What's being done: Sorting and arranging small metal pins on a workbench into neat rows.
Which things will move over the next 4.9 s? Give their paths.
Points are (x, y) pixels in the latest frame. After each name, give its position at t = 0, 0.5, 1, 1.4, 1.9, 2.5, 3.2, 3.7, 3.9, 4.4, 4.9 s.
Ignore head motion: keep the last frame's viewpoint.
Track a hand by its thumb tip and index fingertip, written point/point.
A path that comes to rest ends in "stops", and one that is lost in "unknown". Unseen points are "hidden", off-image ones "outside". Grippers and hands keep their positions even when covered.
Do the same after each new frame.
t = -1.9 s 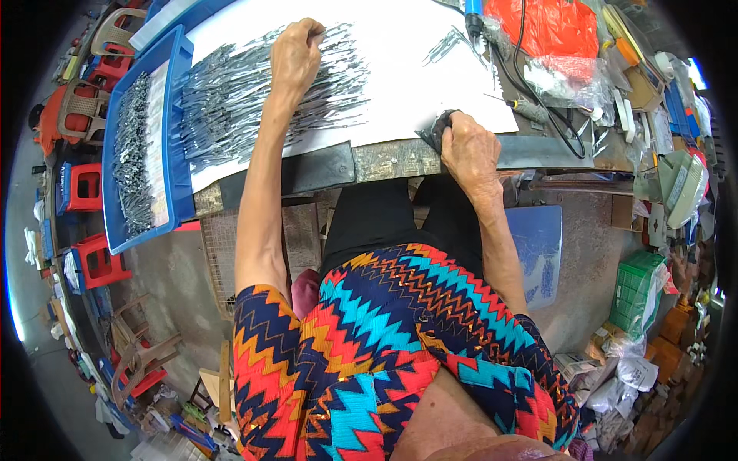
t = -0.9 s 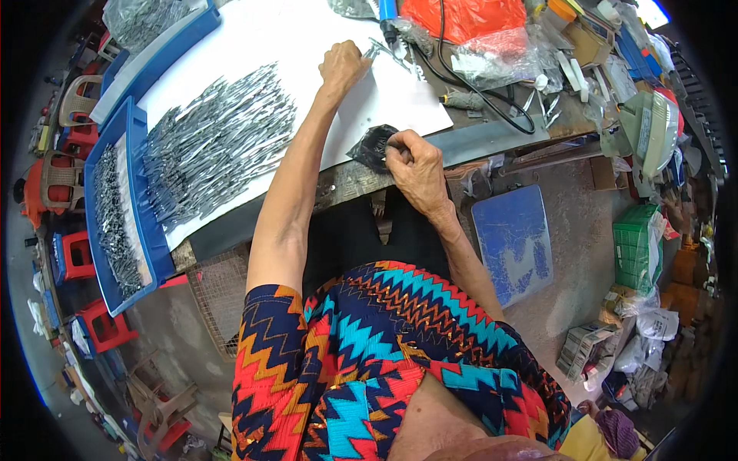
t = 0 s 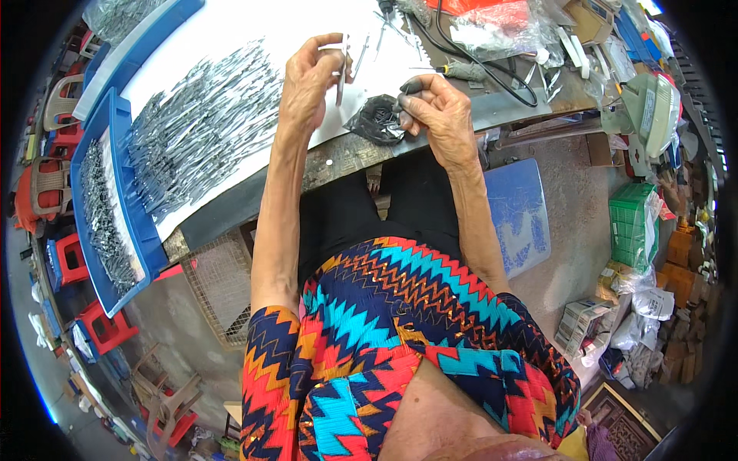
thin metal pin: (343, 71) (391, 110) (393, 117) (399, 150) (387, 155) (274, 103) hidden hidden hidden hidden hidden
thin metal pin: (361, 55) (361, 55) (361, 55) (361, 55) (361, 55) (361, 55) (361, 55) (366, 43) (363, 47) (360, 83) (386, 105)
left hand: (343, 56)/(344, 40) (383, 133)/(389, 120) (384, 138)/(391, 128) (389, 163)/(396, 154) (381, 168)/(384, 158) (269, 109)/(273, 96) (237, 69)/(242, 53) (359, 54)/(355, 40) (350, 58)/(349, 42) (357, 105)/(364, 88) (378, 127)/(385, 121)
right hand: (406, 100)/(405, 91) (413, 85)/(406, 83) (411, 93)/(405, 93) (414, 131)/(410, 132) (399, 142)/(398, 143) (402, 119)/(399, 115) (390, 116)/(392, 111) (392, 112)/(394, 109) (391, 111)/(391, 107) (399, 92)/(391, 95) (407, 82)/(399, 82)

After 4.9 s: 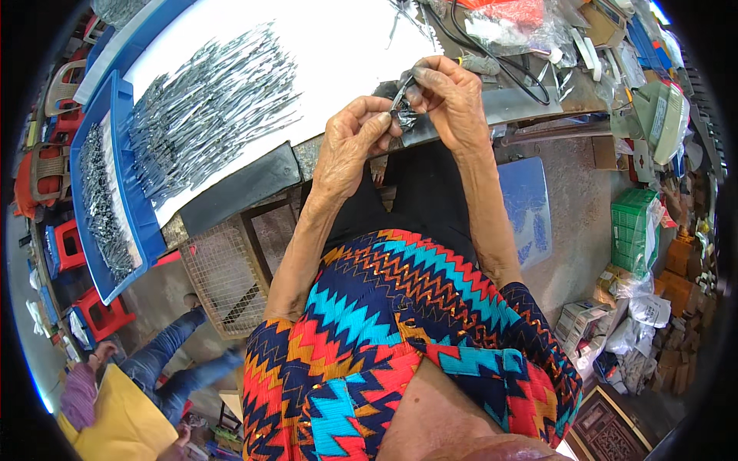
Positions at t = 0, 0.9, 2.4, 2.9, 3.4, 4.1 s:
thin metal pin: (402, 92) (414, 112) (242, 67) hidden hidden hidden
thin metal pin: (394, 27) (394, 27) (394, 27) (394, 27) (383, 39) (358, 69)
left hand: (390, 116)/(396, 109) (396, 132)/(401, 127) (251, 63)/(252, 57) (249, 54)/(255, 44) (390, 32)/(386, 21) (349, 95)/(356, 70)
right hand: (422, 71)/(413, 71) (427, 90)/(421, 89) (398, 105)/(401, 98) (415, 101)/(414, 95) (431, 129)/(426, 115) (426, 73)/(413, 72)

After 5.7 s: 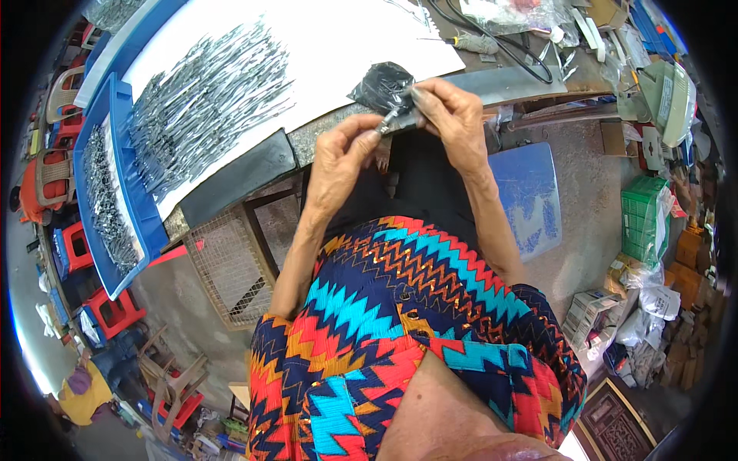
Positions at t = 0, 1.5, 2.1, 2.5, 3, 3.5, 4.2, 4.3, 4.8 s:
thin metal pin: hidden hidden (349, 15) (374, 84) (374, 85) (374, 92) (399, 94) (398, 95) (397, 106)
left hand: (377, 134)/(383, 124) (395, 14)/(402, 14) (343, 22)/(346, 20) (369, 88)/(374, 84) (381, 101)/(378, 91) (380, 94)/(381, 86) (393, 118)/(396, 107) (394, 119)/(396, 108) (395, 125)/(395, 116)
right hand: (413, 99)/(409, 101) (414, 114)/(416, 111) (420, 88)/(418, 79) (410, 81)/(406, 69) (408, 82)/(401, 71) (401, 106)/(396, 90) (422, 71)/(412, 63) (420, 71)/(410, 64) (411, 85)/(405, 83)

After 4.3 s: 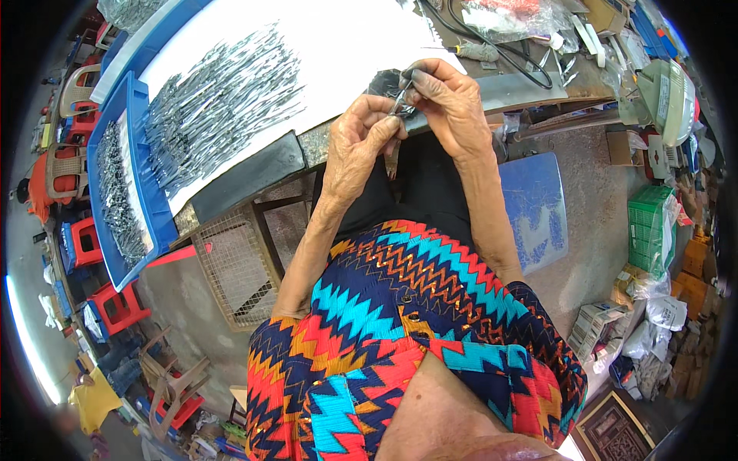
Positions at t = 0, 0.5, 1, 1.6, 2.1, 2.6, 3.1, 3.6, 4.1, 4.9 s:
thin metal pin: (400, 98) (399, 109) (398, 125) (254, 52) hidden hidden hidden hidden hidden hidden
thin metal pin: hidden hidden hidden hidden hidden hidden (411, 31) (392, 42) (385, 55) (401, 96)
left hand: (396, 120)/(399, 111) (397, 126)/(397, 119) (394, 141)/(394, 133) (255, 55)/(254, 44) (261, 56)/(265, 46) (420, 28)/(430, 27) (387, 38)/(390, 33) (376, 42)/(376, 39) (379, 68)/(379, 62) (391, 120)/(398, 114)
right hand: (420, 75)/(411, 69) (412, 88)/(407, 87) (416, 114)/(410, 111) (397, 93)/(402, 90) (404, 95)/(407, 88) (422, 129)/(427, 126) (422, 146)/(428, 138) (425, 136)/(423, 125) (437, 76)/(431, 76) (420, 73)/(417, 73)

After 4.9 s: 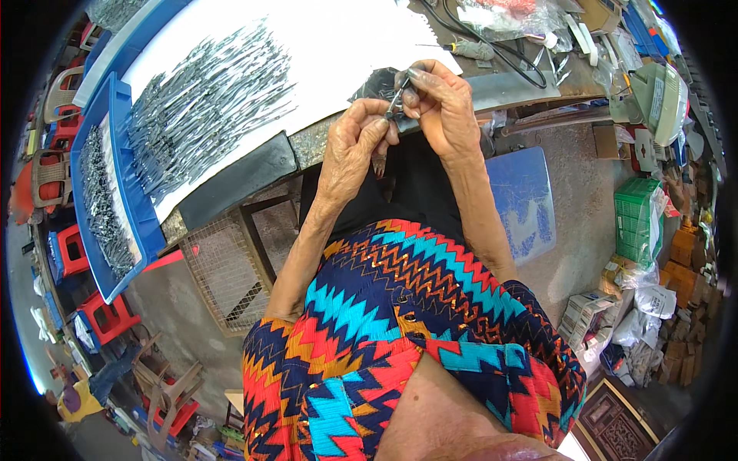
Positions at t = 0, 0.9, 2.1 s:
thin metal pin: (398, 96) (396, 109) (401, 122)
left hand: (388, 121)/(394, 113) (387, 131)/(393, 123) (392, 139)/(400, 133)
right hand: (419, 72)/(415, 72) (415, 86)/(408, 85) (416, 103)/(413, 104)

